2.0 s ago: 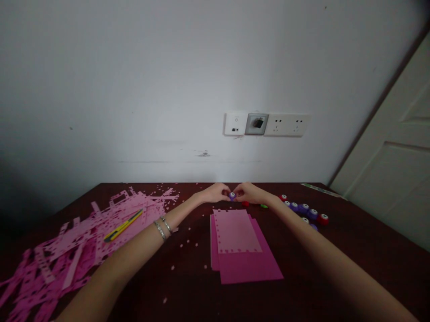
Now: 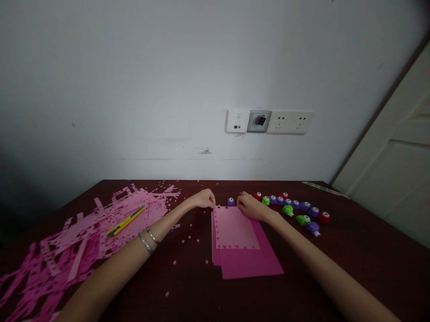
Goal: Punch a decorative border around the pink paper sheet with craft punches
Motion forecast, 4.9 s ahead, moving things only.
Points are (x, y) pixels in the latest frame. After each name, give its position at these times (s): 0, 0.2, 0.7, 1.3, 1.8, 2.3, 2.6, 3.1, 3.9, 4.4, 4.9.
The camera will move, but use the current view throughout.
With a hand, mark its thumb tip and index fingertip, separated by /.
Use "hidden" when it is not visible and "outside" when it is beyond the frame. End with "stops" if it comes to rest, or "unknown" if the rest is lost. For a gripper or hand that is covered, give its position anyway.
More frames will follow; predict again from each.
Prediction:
light pink punched paper sheet: (236, 227) (235, 226) (233, 224) (234, 224) (232, 220) (232, 221) (232, 221) (232, 221) (232, 221) (231, 219) (227, 224)
left hand: (216, 208)/(215, 209) (216, 207)/(215, 208) (215, 206)/(214, 206) (215, 206)/(213, 207) (215, 202)/(212, 204) (225, 193)/(217, 197) (233, 200)/(225, 202) (233, 205)/(228, 201) (221, 210)/(216, 204) (215, 204)/(215, 204) (221, 203)/(222, 199)
right hand: (240, 204)/(239, 208) (239, 204)/(239, 208) (240, 203)/(238, 206) (240, 202)/(238, 205) (239, 200)/(237, 202) (235, 193)/(237, 199) (232, 197)/(239, 209) (232, 201)/(243, 210) (233, 204)/(229, 197) (236, 197)/(231, 191) (235, 198)/(228, 195)

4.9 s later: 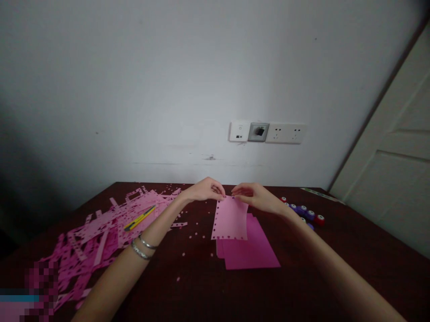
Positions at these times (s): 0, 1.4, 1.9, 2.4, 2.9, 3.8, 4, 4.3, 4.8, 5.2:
light pink punched paper sheet: (230, 219) (227, 225) (231, 218) (237, 239) (229, 203) (239, 188) (246, 216) (250, 239) stops
left hand: (225, 201)/(226, 198) (233, 198)/(233, 200) (229, 195)/(230, 198) (228, 195)/(229, 198) (216, 177)/(216, 178) (221, 190)/(220, 191) (219, 206)/(216, 206) (227, 221)/(224, 211) (231, 228)/(219, 222) (227, 232)/(226, 215)

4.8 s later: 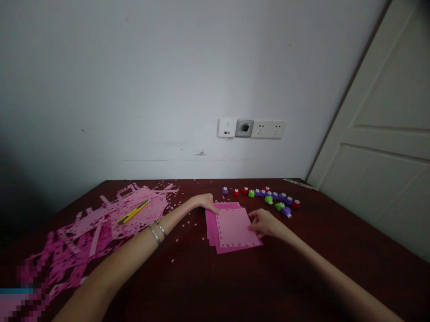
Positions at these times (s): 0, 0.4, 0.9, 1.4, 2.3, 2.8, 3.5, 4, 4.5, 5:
light pink punched paper sheet: (237, 227) (236, 227) (236, 225) (233, 198) (233, 203) (229, 206) (230, 227) stops
stack of magenta and pink paper: (232, 227) (232, 227) (232, 224) (224, 195) (230, 201) (226, 205) (227, 227) stops
red craft punch: (236, 192) (236, 192) (236, 192) (236, 192) (236, 192) (236, 192) (236, 192) (237, 190) (220, 178) (214, 178)
red craft punch: (245, 191) (245, 191) (245, 191) (245, 191) (245, 191) (245, 191) (245, 191) (244, 189) (238, 177) (232, 179)
left hand: (220, 215)/(210, 211) (217, 219)/(216, 205) (218, 211)/(217, 207) (215, 191)/(211, 180) (223, 201)/(221, 192) (216, 203)/(216, 195) (218, 217)/(216, 198) (238, 197)/(238, 195) (217, 178)/(223, 176) (215, 182)/(218, 180)
right hand: (250, 229)/(246, 225) (250, 229)/(246, 226) (249, 227)/(246, 219) (240, 199)/(242, 204) (244, 206)/(243, 195) (240, 207)/(238, 200) (239, 217)/(238, 209) (244, 192)/(243, 190) (242, 178)/(237, 178) (232, 180)/(231, 180)

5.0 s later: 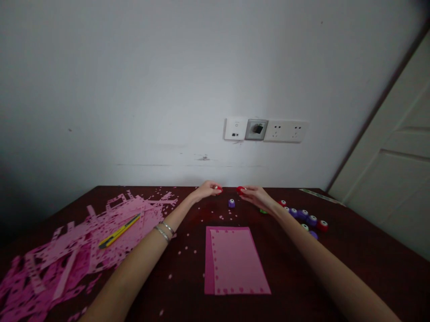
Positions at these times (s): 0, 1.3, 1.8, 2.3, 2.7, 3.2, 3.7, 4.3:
red craft punch: (283, 204) (288, 199) (286, 202) (279, 211) (264, 210) (251, 209) (248, 210) (249, 192)
left hand: (220, 193)/(223, 190) (289, 218)/(290, 211) (288, 214)/(285, 197) (271, 213)/(274, 211) (261, 211)/(261, 213) (246, 210)/(248, 210) (247, 214)/(245, 215) (182, 190)/(184, 189)
right hand: (241, 192)/(239, 191) (286, 199)/(286, 200) (291, 203)/(284, 201) (279, 208)/(272, 209) (264, 206)/(258, 208) (253, 203)/(246, 206) (250, 205)/(244, 207) (246, 189)/(248, 192)

